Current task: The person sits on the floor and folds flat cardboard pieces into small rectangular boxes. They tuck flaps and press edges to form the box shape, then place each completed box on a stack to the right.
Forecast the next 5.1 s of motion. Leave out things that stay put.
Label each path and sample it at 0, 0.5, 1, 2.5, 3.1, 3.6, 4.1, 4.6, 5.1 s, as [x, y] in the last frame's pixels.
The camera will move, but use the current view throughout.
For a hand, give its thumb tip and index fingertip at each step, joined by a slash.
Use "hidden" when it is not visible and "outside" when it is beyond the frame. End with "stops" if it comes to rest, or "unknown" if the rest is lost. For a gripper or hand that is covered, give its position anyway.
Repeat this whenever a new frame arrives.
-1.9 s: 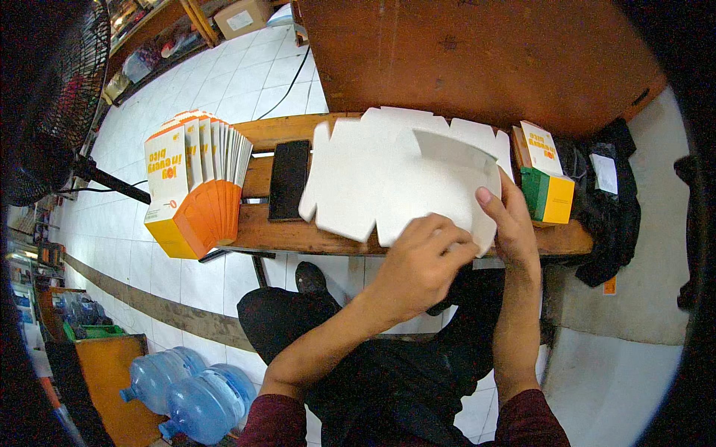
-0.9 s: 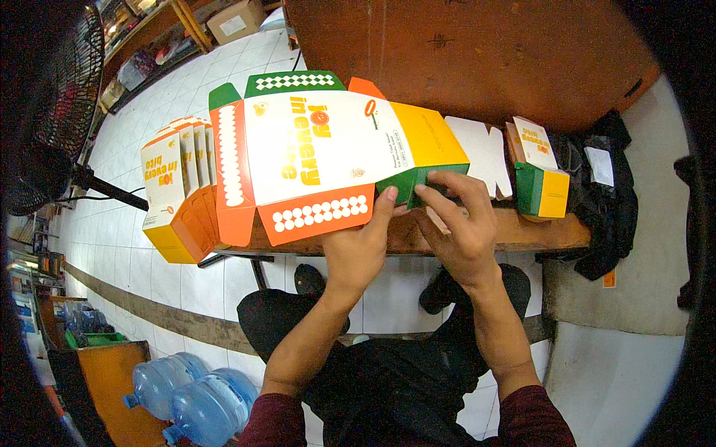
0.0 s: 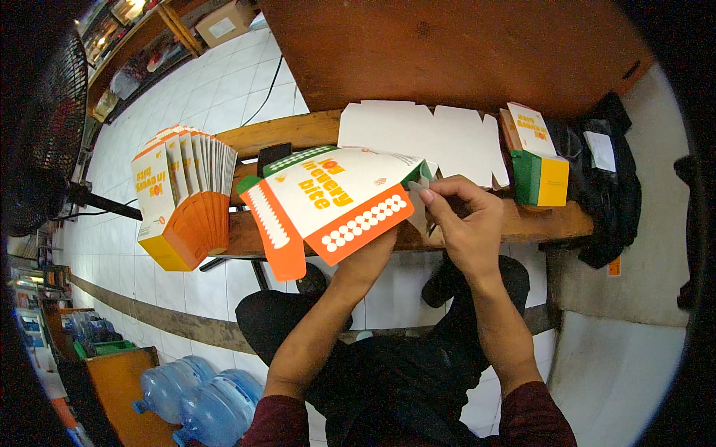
printed cardboard food box: [347, 196] [332, 195] [392, 150] [397, 225] [389, 222] [396, 269] [420, 198] [448, 180] [425, 174]
left hand: [405, 207]/[391, 191] [400, 222]/[388, 193] [360, 198]/[359, 165] [379, 254]/[381, 246] [379, 264]/[384, 237] [367, 259]/[362, 216] [397, 228]/[396, 207] [400, 220]/[401, 194] [389, 246]/[408, 220]
right hand: [422, 193]/[424, 191] [412, 210]/[406, 192] [466, 161]/[455, 144] [403, 262]/[399, 262] [401, 272]/[403, 270] [445, 231]/[437, 219] [433, 209]/[439, 194] [426, 232]/[423, 229] [415, 245]/[411, 239]

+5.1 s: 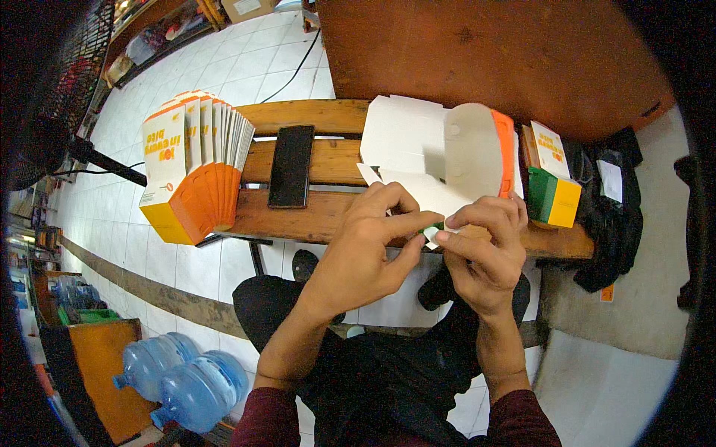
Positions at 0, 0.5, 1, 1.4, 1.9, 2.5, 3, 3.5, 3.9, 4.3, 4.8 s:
printed cardboard food box: [459, 177] [453, 208] [414, 208] [408, 254] [421, 222] [408, 185] [395, 180] [426, 239] [436, 274] [421, 254] [431, 198]
left hand: [413, 242]/[436, 219] [424, 257]/[442, 214] [411, 211]/[418, 201] [411, 212]/[410, 195] [418, 204]/[417, 184] [432, 208]/[431, 190] [424, 215]/[432, 189] [405, 199]/[402, 165] [393, 185]/[425, 188] [407, 186]/[412, 213] [392, 170]/[401, 194]
right hand: [439, 244]/[439, 238] [468, 231]/[471, 200] [423, 253]/[446, 220] [456, 225]/[457, 221] [468, 213]/[470, 214] [448, 213]/[454, 206] [434, 220]/[439, 200] [481, 205]/[480, 177] [470, 198]/[453, 189] [457, 210]/[445, 216] [465, 192]/[445, 188]

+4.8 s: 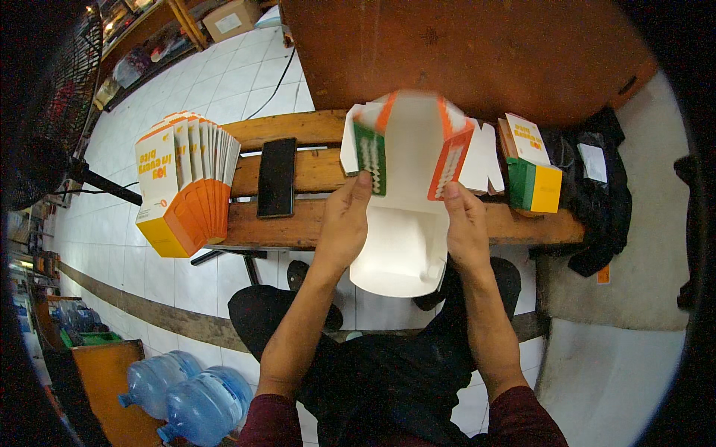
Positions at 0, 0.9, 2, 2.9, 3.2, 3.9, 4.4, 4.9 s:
printed cardboard food box: [408, 196] [590, 172] [546, 156] [538, 163] stops
printed cardboard food box: [421, 142] [421, 142] [421, 142] [391, 138] [380, 131] [404, 108] [445, 133] [366, 111]
left hand: [367, 172]/[379, 195] [402, 182]/[404, 153] [336, 163]/[348, 150] [334, 170]/[343, 161] [336, 169]/[334, 151] [381, 193]/[380, 180] [374, 186]/[371, 171] [362, 199]/[377, 169]
right hand: [441, 187]/[423, 186] [575, 210]/[592, 191] [485, 171]/[498, 134] [418, 177]/[403, 156] [408, 152]/[420, 145] [412, 162]/[415, 149] [398, 186]/[398, 177] [384, 219]/[380, 198]

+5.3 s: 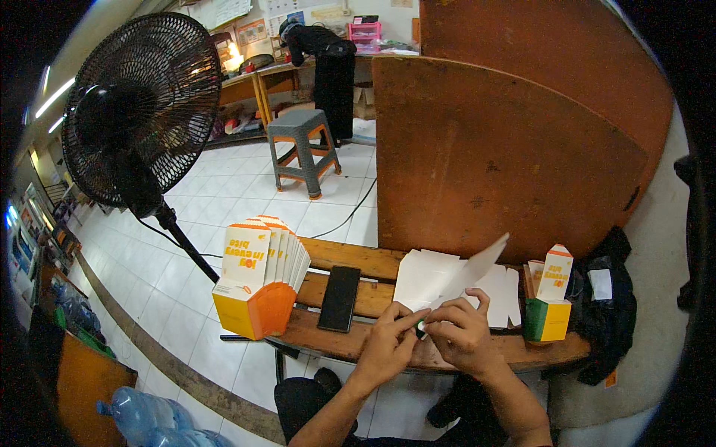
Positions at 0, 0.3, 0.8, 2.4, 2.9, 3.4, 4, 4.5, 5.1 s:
printed cardboard food box: [453, 288] [453, 286] [442, 289] [435, 296] [440, 319] [447, 305] [450, 336] [432, 322] [430, 316]
left hand: [411, 331]/[427, 308] [412, 332]/[429, 308] [413, 339]/[430, 312] [418, 337]/[429, 324] [427, 340]/[436, 327] [416, 351]/[406, 336] [433, 325]/[429, 311] [435, 326]/[437, 312] [436, 328]/[435, 316]
right hand: [433, 333]/[430, 331] [433, 333]/[431, 331] [430, 335]/[428, 332] [436, 335]/[439, 330] [442, 341]/[443, 325] [453, 353]/[469, 326] [469, 323]/[468, 321] [459, 323]/[456, 323] [448, 327]/[450, 326]

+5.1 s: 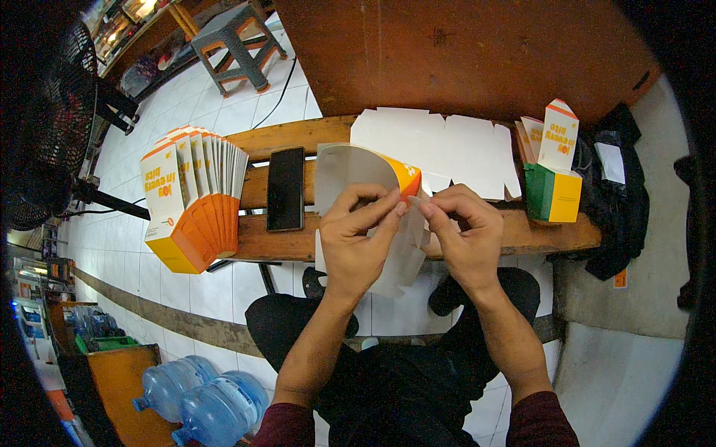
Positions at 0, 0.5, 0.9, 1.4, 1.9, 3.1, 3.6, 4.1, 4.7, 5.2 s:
printed cardboard food box: [369, 201] [365, 194] [366, 204] [370, 195] [342, 180] [301, 150] [359, 176] [345, 176] [371, 142] [377, 155]
left hand: [403, 210]/[398, 193] [403, 212]/[403, 191] [401, 219]/[402, 197] [403, 219]/[407, 198] [408, 213]/[410, 188] [368, 182]/[355, 169] [389, 197]/[387, 179] [406, 202]/[388, 186] [355, 194]/[343, 166] [334, 187]/[340, 167]
right hand: [420, 207]/[423, 205] [418, 208]/[419, 206] [419, 213]/[419, 215] [418, 220]/[422, 217] [420, 226]/[420, 209] [415, 219]/[413, 188] [438, 193]/[438, 193] [420, 198]/[422, 195] [461, 170]/[466, 136] [437, 196]/[439, 160]

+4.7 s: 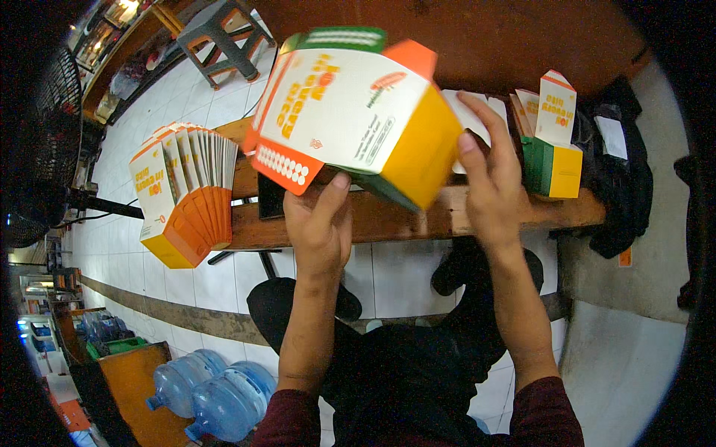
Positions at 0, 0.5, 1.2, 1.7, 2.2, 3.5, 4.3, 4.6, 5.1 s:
printed cardboard food box: [352, 121] [362, 134] [404, 258] [405, 268] [407, 271] [403, 294] [419, 228] [423, 215] [425, 130]
left hand: [339, 176]/[326, 148] [321, 170]/[326, 149] [388, 261]/[385, 242] [394, 255]/[393, 243] [398, 255]/[400, 243] [407, 257]/[412, 210] [305, 187]/[262, 175] [311, 170]/[286, 154] [422, 157]/[423, 143]
right hand: [451, 144]/[454, 108] [427, 173]/[427, 135] [439, 256]/[427, 235] [430, 253]/[424, 246] [426, 258]/[423, 252] [436, 251]/[418, 228] [455, 210]/[462, 196] [469, 201]/[472, 177] [449, 151]/[447, 127]

